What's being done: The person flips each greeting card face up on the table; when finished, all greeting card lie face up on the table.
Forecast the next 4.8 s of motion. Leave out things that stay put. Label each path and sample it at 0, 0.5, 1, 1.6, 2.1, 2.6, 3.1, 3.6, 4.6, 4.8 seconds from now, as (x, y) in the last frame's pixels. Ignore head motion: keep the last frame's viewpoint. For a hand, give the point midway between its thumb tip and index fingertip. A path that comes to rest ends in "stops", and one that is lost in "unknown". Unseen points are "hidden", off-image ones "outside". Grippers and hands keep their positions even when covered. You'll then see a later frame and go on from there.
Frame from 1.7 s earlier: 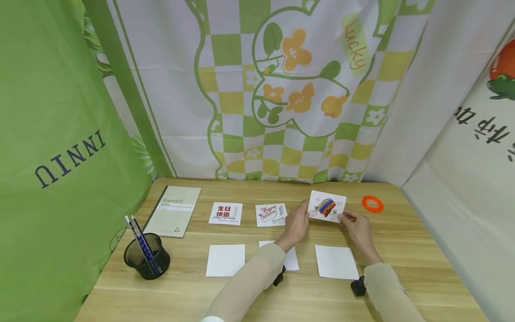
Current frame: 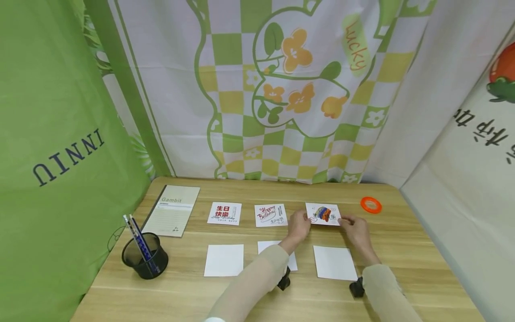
left hand: (312, 216) (314, 221) (315, 222) (315, 223) (314, 219) (318, 245) (323, 262) (323, 266) stops
right hand: (343, 218) (344, 220) (345, 221) (346, 221) (347, 221) (342, 226) (344, 236) (346, 243) stops

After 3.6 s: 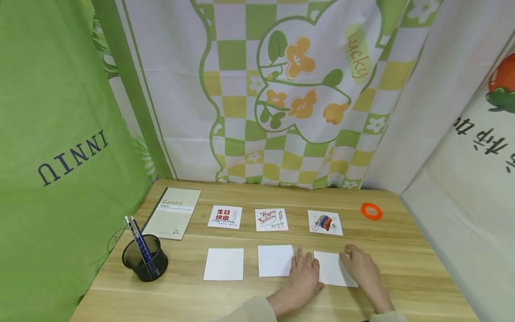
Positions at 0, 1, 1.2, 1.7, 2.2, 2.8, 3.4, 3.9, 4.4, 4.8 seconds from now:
dark greeting card with flowers: (335, 269) (333, 267) (333, 267) (335, 269) (333, 263) (332, 257) (331, 253) (332, 250) stops
left hand: (323, 271) (325, 273) (325, 273) (322, 277) (318, 271) (315, 261) (317, 252) stops

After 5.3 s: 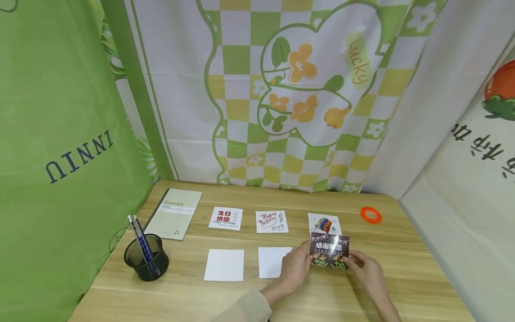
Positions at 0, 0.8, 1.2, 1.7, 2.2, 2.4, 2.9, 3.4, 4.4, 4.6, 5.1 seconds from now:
dark greeting card with flowers: (329, 250) (329, 259) (329, 262) stops
left hand: (315, 248) (316, 258) (317, 264) (317, 267) (318, 269) (317, 270) (317, 269) (312, 258) (269, 267) stops
right hand: (348, 253) (349, 260) (349, 262) (349, 262) (349, 264) (349, 264) (349, 265) (346, 261) (303, 254) (299, 257) (293, 257)

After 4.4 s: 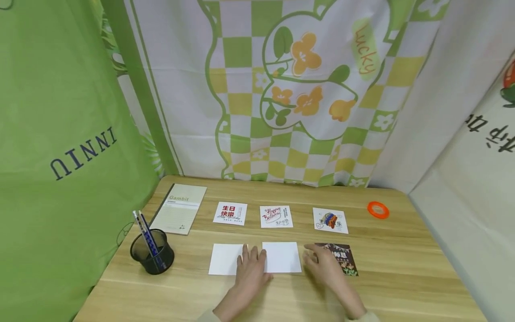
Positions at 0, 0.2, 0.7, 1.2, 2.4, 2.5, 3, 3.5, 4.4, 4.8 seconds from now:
left hand: (273, 263) (272, 263) (274, 262) (274, 262) (274, 263) (273, 264) (271, 258) (270, 252) (267, 243) (265, 246)
right hand: (307, 250) (303, 253) stops

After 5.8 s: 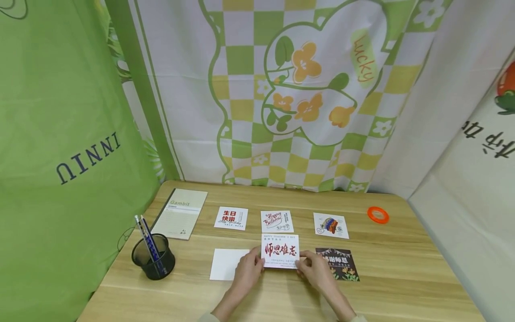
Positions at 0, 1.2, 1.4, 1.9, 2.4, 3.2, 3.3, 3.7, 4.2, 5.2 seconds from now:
left hand: (267, 253) (268, 261) (267, 263) (268, 261) (267, 262) (237, 253) (235, 255) (229, 263) stops
right hand: (299, 258) (298, 260) (299, 261) (298, 260) (299, 260) (278, 256) (274, 256) (260, 259) (253, 261) (251, 255)

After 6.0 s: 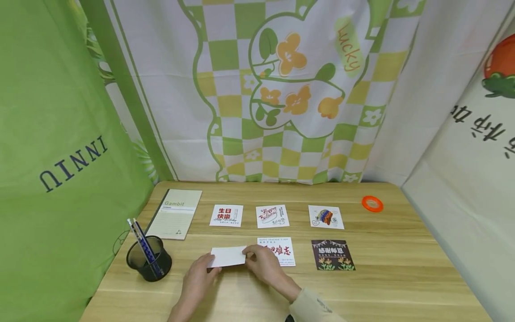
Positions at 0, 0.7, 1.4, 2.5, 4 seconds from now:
left hand: (222, 260) (221, 257) (218, 253) stops

